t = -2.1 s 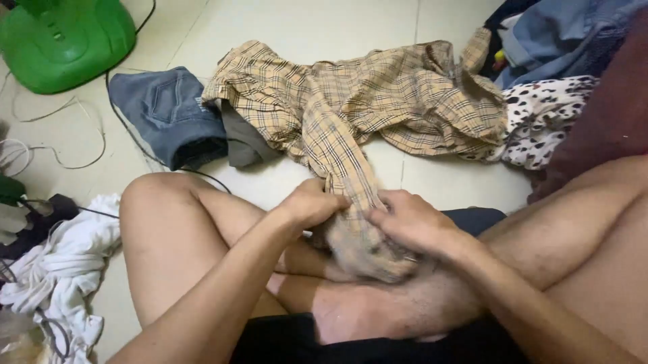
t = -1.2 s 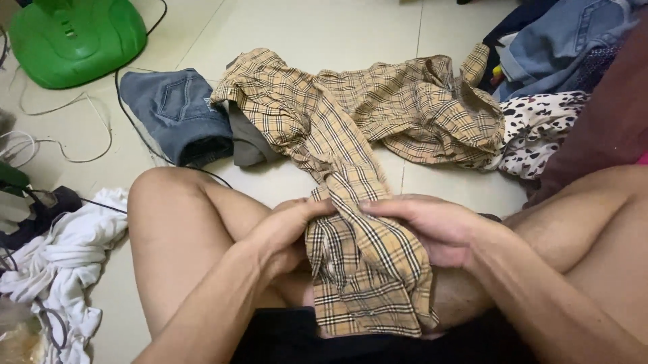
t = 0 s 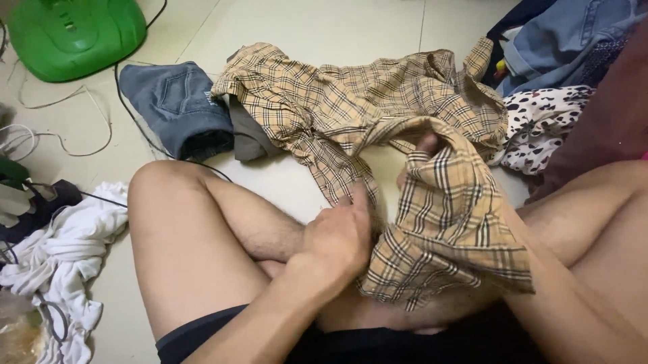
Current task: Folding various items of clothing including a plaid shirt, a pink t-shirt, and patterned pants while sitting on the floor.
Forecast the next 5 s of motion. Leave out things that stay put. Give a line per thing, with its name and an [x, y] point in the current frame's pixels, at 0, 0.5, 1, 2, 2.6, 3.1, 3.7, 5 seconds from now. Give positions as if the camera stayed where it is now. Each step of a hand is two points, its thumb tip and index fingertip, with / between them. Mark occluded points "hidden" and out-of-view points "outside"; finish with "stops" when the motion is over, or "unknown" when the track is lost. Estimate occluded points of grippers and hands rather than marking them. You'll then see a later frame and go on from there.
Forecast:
tan plaid shirt: [370, 121] [377, 133] [356, 130] [356, 128] [348, 127] [362, 139] [339, 138] [341, 136]
left hand: [353, 235]/[354, 188] [307, 114]/[345, 135] [333, 140]/[324, 154] [334, 116]/[356, 159] [317, 146]/[333, 170] [326, 125]/[348, 134] [318, 176]/[335, 186] [313, 192]/[309, 195]
right hand: [454, 141]/[410, 133] [414, 169]/[402, 171] [397, 192]/[400, 209] [338, 212]/[345, 206] [353, 207]/[351, 239] [375, 204]/[360, 197] [370, 221]/[384, 246] [311, 252]/[350, 237]

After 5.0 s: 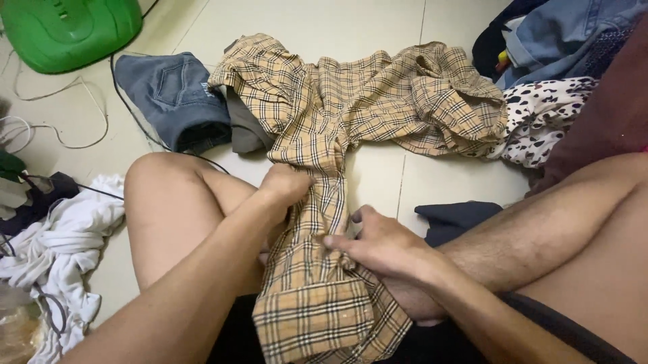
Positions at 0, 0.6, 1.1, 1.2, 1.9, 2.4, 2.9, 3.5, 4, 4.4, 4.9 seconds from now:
tan plaid shirt: [339, 126] [336, 126] [357, 127] [354, 124] [359, 119] [359, 120] [362, 121] [356, 119] [373, 112] [375, 121] [363, 130]
left hand: [311, 184]/[307, 187] [333, 183]/[309, 179] [331, 108]/[317, 113] [319, 113]/[297, 126] [336, 163]/[339, 177] [335, 158]/[326, 172] [358, 190]/[360, 188] [347, 175]/[351, 182] [339, 191]/[306, 176] [365, 264]/[369, 202] [380, 236]/[374, 224]
right hand: [308, 244]/[347, 228] [331, 208]/[333, 222] [376, 130]/[369, 148] [382, 154]/[386, 174] [389, 168]/[371, 177] [364, 181]/[349, 197] [391, 178]/[372, 195] [389, 213]/[412, 145] [393, 209]/[392, 155] [413, 185]/[400, 175] [398, 195]/[410, 179]

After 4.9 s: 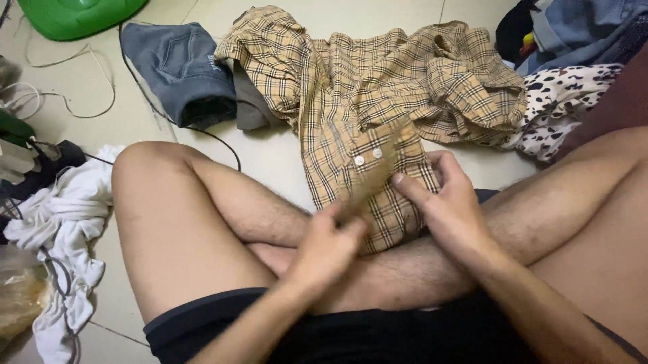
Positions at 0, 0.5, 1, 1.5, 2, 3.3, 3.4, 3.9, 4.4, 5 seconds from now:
tan plaid shirt: [364, 106] [365, 102] [358, 107] [352, 105] [348, 108] [355, 110] [357, 105] [358, 111] [401, 103] [400, 114]
left hand: [374, 217]/[371, 205] [353, 196]/[347, 211] [325, 226]/[300, 195] [295, 296]/[337, 223] [327, 143]/[314, 154] [274, 135]/[265, 135] [280, 134]/[272, 135] [256, 104]/[243, 116] [343, 118]/[339, 104] [332, 230]/[356, 176]
right hand: [397, 176]/[412, 161] [389, 197]/[397, 170] [372, 225]/[386, 181] [368, 242]/[365, 238] [323, 151]/[345, 130] [316, 220]/[334, 197] [330, 224]/[348, 202] [342, 225]/[357, 206] [346, 238]/[354, 198] [373, 196]/[366, 177]

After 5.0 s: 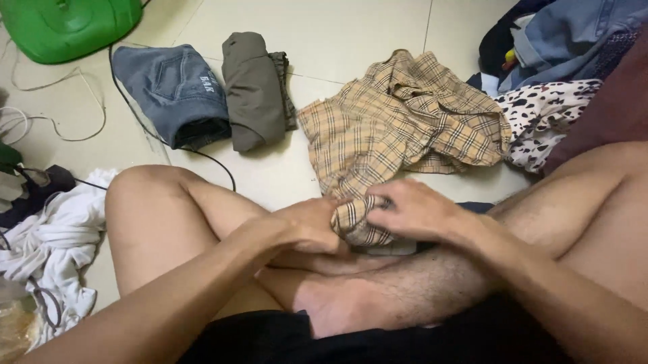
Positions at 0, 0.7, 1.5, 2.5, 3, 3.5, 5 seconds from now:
tan plaid shirt: [395, 136] [391, 126] [373, 164] [366, 162] [362, 159] [372, 155] [410, 151]
left hand: [333, 253]/[353, 196] [327, 144]/[298, 159] [323, 211]/[326, 172] [327, 214]/[303, 165] [324, 215]/[294, 171] [325, 215]/[296, 170] [438, 117]/[423, 114]
right hand: [371, 217]/[363, 197] [379, 148]/[390, 143] [379, 215]/[377, 198] [357, 137]/[373, 105] [413, 143]/[438, 113] [344, 178]/[368, 147] [400, 141]/[413, 157]

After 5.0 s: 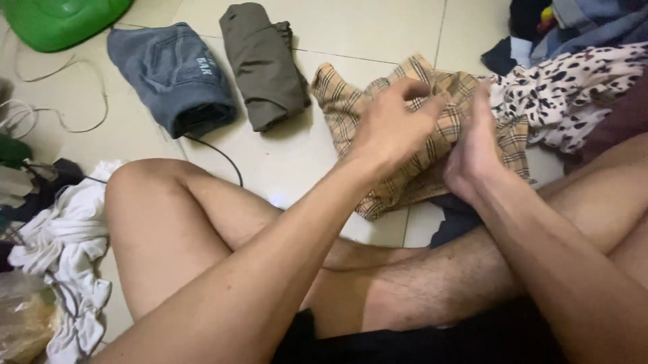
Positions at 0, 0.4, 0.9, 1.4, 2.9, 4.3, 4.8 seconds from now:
tan plaid shirt: [420, 136] [412, 126] [396, 142] [402, 115] [341, 152] [380, 156] [380, 170]
left hand: [451, 100]/[434, 95] [392, 162]/[379, 125] [379, 175]/[342, 171] [451, 111]/[408, 99] [334, 160]/[308, 132] [393, 170]/[376, 141] [380, 170]/[341, 174]
right hand: [409, 126]/[425, 140] [441, 103]/[461, 110] [364, 127]/[391, 123] [412, 160]/[419, 151] [334, 139]/[347, 105] [408, 139]/[438, 126] [382, 159]/[407, 172]

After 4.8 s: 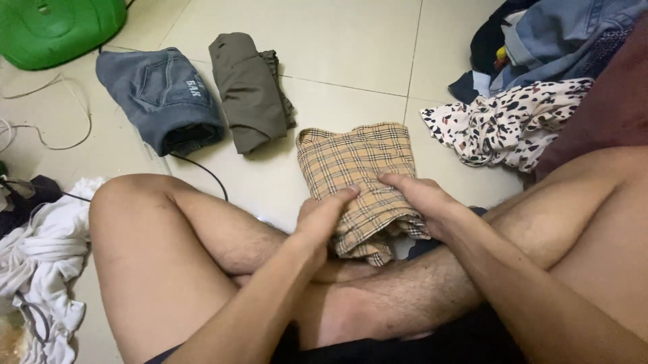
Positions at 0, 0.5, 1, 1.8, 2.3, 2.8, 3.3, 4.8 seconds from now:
tan plaid shirt: [359, 187] [283, 63] [176, 76] [179, 86] stops
pink t-shirt: hidden hidden hidden outside outside outside [556, 161] [404, 146]
left hand: [360, 187]/[324, 192] [268, 71]/[257, 67] [173, 100]/[124, 93] [504, 174]/[503, 179] outside [622, 142]/[620, 150] [437, 176]/[418, 176] [308, 146]/[316, 150]
right hand: [361, 177]/[384, 190] [278, 69]/[316, 78] [241, 106]/[265, 101] [560, 118]/[625, 106] outside outside [354, 206]/[357, 222] [503, 127]/[489, 117]

